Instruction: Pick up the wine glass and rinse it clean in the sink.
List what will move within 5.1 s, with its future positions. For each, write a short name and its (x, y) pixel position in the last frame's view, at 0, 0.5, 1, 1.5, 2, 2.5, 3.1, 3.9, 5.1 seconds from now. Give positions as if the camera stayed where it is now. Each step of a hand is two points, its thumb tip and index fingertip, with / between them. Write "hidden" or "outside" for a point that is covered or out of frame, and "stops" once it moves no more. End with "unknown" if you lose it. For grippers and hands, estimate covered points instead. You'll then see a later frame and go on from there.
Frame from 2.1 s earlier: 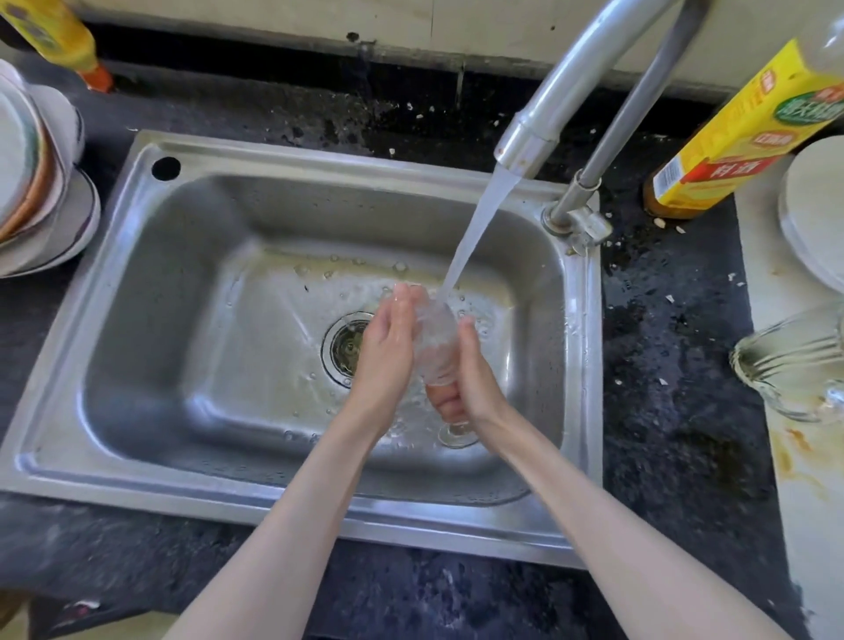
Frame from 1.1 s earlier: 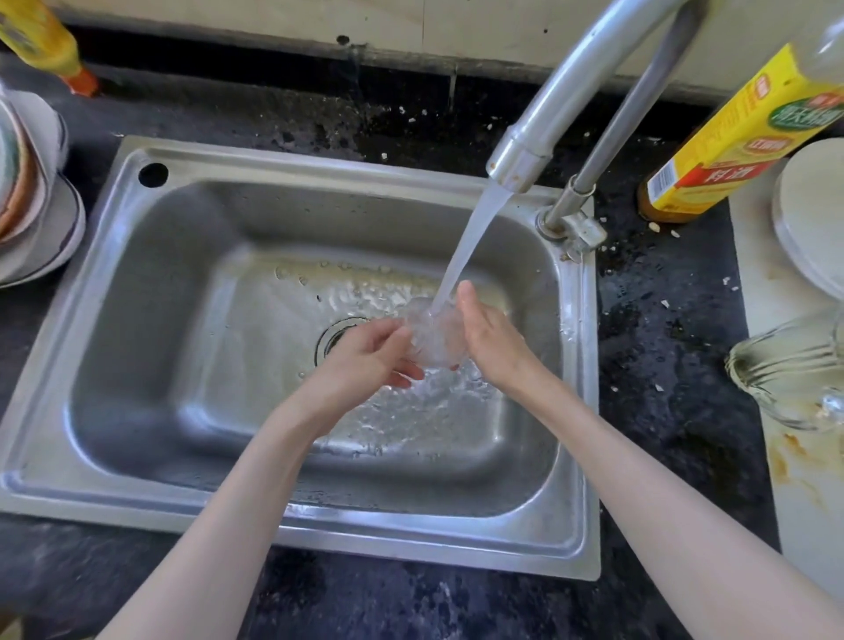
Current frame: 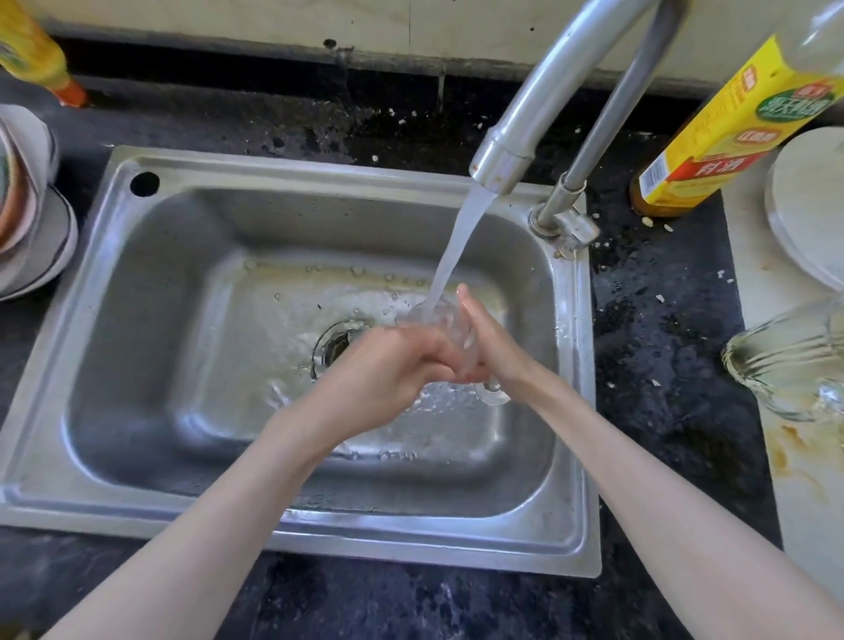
clear wine glass: (448, 337) (438, 345) (438, 341) (441, 350) (435, 354) (438, 345) (432, 345) (426, 339) (384, 308)
left hand: (451, 370)/(467, 367) (428, 367)/(421, 360) (436, 356)/(421, 343) (420, 379)/(437, 382) (418, 382)/(429, 381) (433, 366)/(418, 361) (429, 373)/(419, 364) (427, 364)/(402, 347) (323, 200)/(346, 230)
right hand: (451, 277)/(425, 346) (437, 294)/(412, 353) (441, 299)/(412, 327) (444, 302)/(405, 336) (445, 299)/(402, 358) (441, 295)/(400, 343) (443, 295)/(408, 350) (428, 308)/(405, 335) (396, 354)/(395, 373)

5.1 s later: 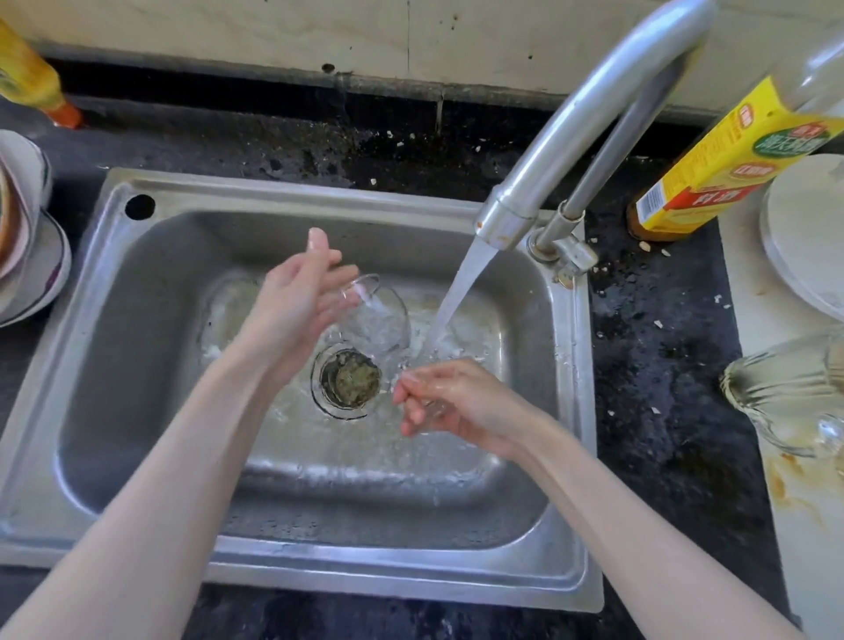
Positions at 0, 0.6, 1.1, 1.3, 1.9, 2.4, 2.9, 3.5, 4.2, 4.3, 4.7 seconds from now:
clear wine glass: (384, 339) (418, 357) (385, 326) (379, 331) (390, 348) (445, 357) (462, 349) (449, 314) (511, 389) (522, 426) outside
metal faucet handle: (575, 256) (575, 256) (575, 256) (575, 256) (575, 256) (575, 256) (575, 256) (597, 250) stops
left hand: (322, 230)/(344, 258) (443, 323)/(425, 337) (366, 269)/(382, 290) (357, 272)/(381, 300) (402, 304)/(369, 298) (478, 372)/(431, 302) (488, 363)/(439, 287) (470, 320)/(419, 282) (462, 369)/(473, 388) (462, 396)/(449, 377) (389, 558)/(433, 410)
right hand: (395, 385)/(395, 407) (431, 390)/(430, 424) (418, 332)/(417, 338) (415, 326)/(411, 321) (429, 376)/(426, 373) (519, 323)/(509, 319) (571, 273)/(556, 273) (612, 262)/(584, 271) (539, 343)/(519, 348) (553, 345)/(523, 354) (561, 531)/(524, 568)

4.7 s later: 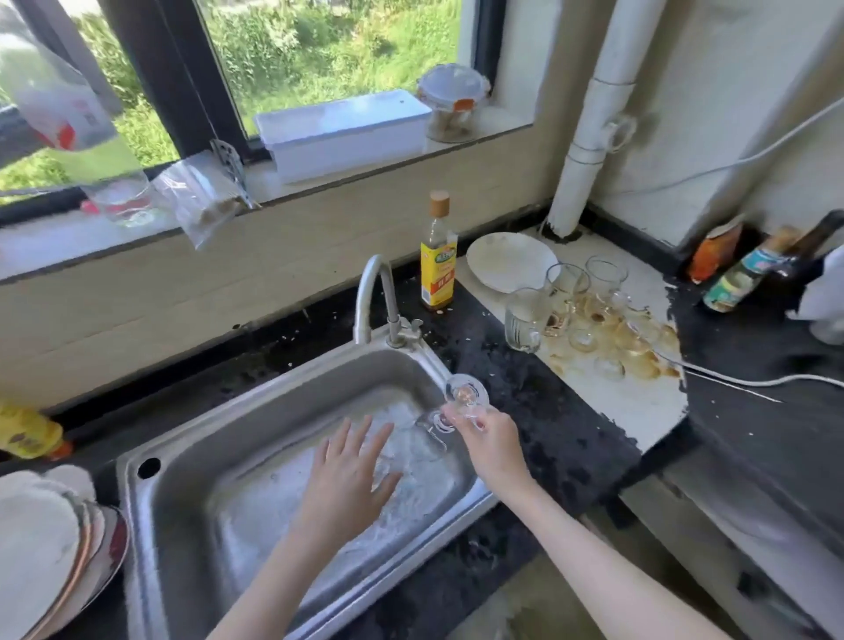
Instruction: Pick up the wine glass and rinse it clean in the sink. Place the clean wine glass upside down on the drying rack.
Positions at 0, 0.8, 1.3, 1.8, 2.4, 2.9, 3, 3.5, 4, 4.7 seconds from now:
clear wine glass: (450, 414) outside hidden hidden hidden outside outside hidden hidden hidden
left hand: (401, 464)/(387, 419) outside unknown
right hand: (446, 412)/(449, 437) outside unknown

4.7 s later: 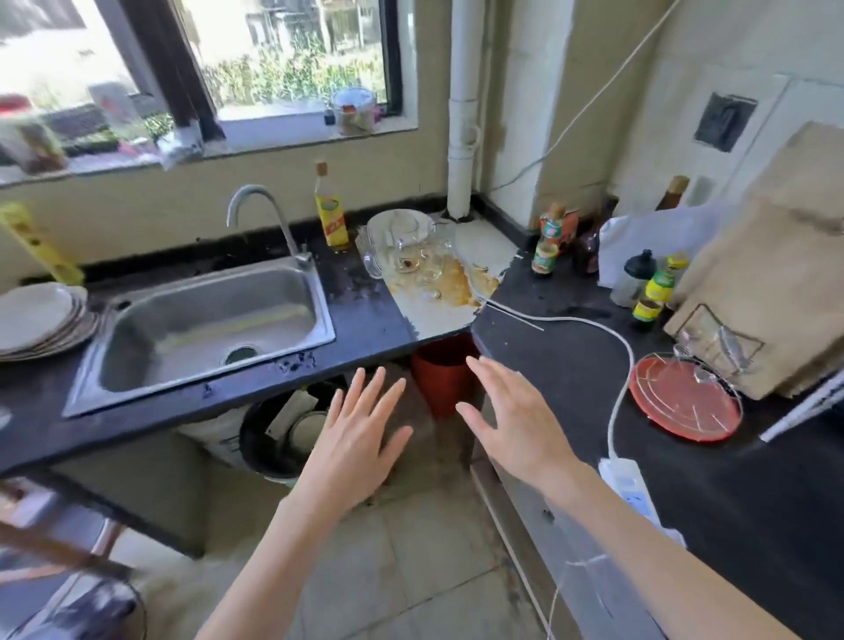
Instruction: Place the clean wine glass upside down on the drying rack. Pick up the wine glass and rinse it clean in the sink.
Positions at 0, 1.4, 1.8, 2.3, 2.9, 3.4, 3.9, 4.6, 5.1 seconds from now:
clear wine glass with sticker on base: (429, 277) (421, 298) (318, 305) (269, 320) (275, 328) (277, 336) (287, 338) (272, 330) (289, 320)
metal faucet handle: (305, 259) (305, 259) (305, 259) (299, 251) (290, 247) stops
left hand: (409, 426)/(401, 370) (372, 266)/(366, 244) (317, 257)/(300, 248) (255, 275)/(239, 265) (258, 277)/(246, 276) (253, 280)/(261, 295) (252, 276)/(263, 287) (241, 266)/(239, 283) (249, 272)/(250, 271)
right hand: (457, 399)/(468, 355) (389, 255)/(401, 244) (288, 235)/(302, 242) (286, 246)/(296, 239) (285, 276)/(289, 263) (268, 278)/(272, 285) (254, 277)/(253, 299) (247, 269)/(236, 295) (251, 260)/(253, 283)

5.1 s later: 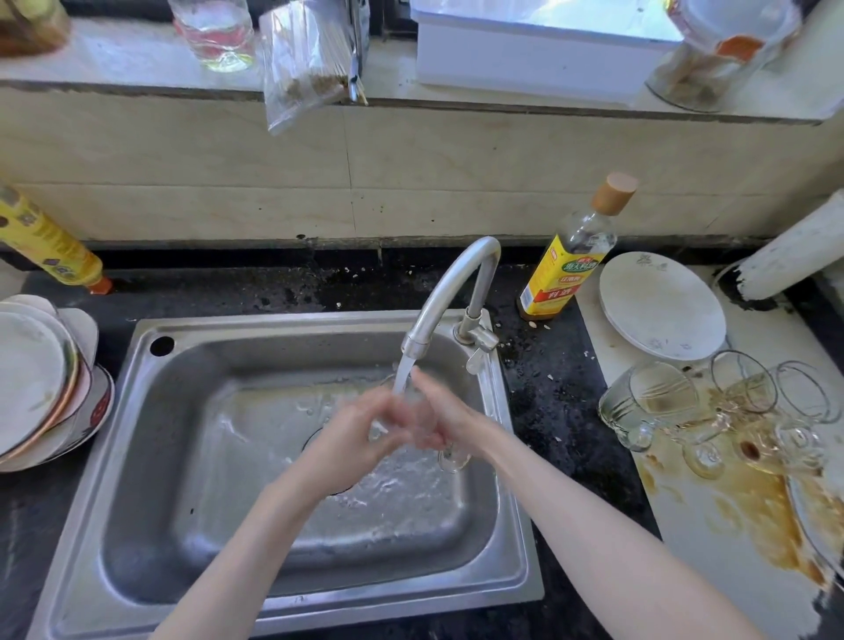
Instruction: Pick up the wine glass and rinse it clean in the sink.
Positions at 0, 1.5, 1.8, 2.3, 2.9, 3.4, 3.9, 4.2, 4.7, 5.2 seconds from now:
clear wine glass with sticker on base: (422, 421) (411, 409) (416, 419) (413, 408) (425, 422) (415, 414) (414, 407) (425, 426) (417, 414) (390, 407)
left hand: (413, 430)/(414, 428) (400, 420)/(396, 411) (402, 436)/(405, 432) (410, 420)/(401, 414) (397, 441)/(411, 443) (417, 436)/(395, 426) (413, 415)/(399, 410) (407, 460)/(425, 464) (397, 409)/(387, 401) (372, 365)/(377, 385)
right hand: (407, 363)/(406, 428) (402, 376)/(387, 395) (419, 368)/(402, 419) (409, 378)/(390, 391) (430, 363)/(391, 413) (416, 370)/(393, 421) (414, 370)/(387, 393) (406, 373)/(385, 431) (429, 361)/(416, 427) (399, 431)/(399, 454)

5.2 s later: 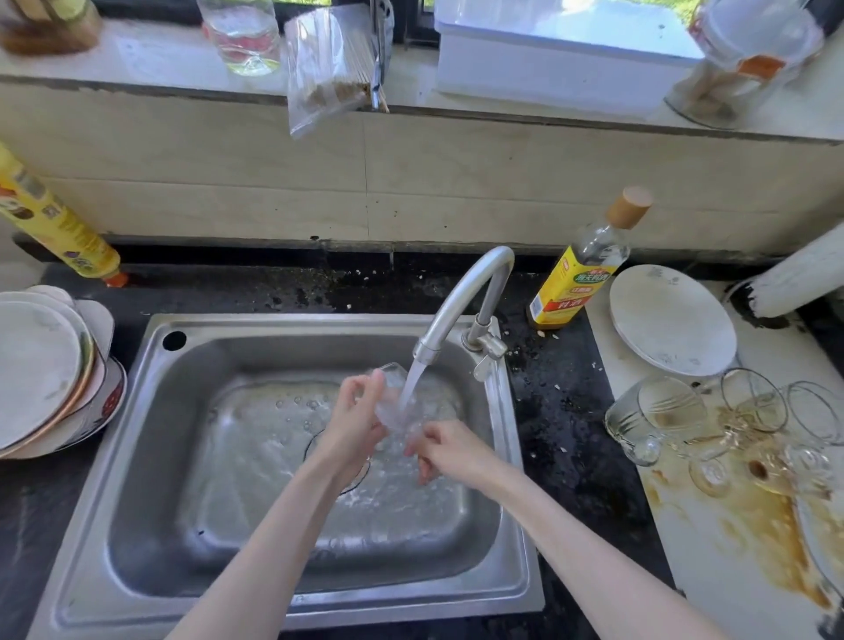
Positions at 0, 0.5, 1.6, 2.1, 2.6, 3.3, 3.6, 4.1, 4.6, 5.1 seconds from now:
clear wine glass with sticker on base: (398, 410) (394, 411) (410, 416) (414, 427) (406, 431) (399, 398) (387, 426) (447, 439) (585, 575) outside
left hand: (381, 369)/(385, 388) (378, 378)/(407, 409) (433, 403)/(401, 376) (435, 444)/(415, 390) (431, 449)/(412, 400) (424, 404)/(390, 369) (374, 408)/(380, 431) (419, 428)/(433, 459) (505, 520)/(499, 467) outside
right hand: (406, 435)/(405, 458) (413, 388)/(388, 410) (421, 438)/(419, 438) (425, 442)/(424, 439) (470, 384)/(461, 380) (519, 333)/(498, 341) (445, 444)/(438, 464) (465, 426)/(454, 433) (576, 572)/(574, 587) outside

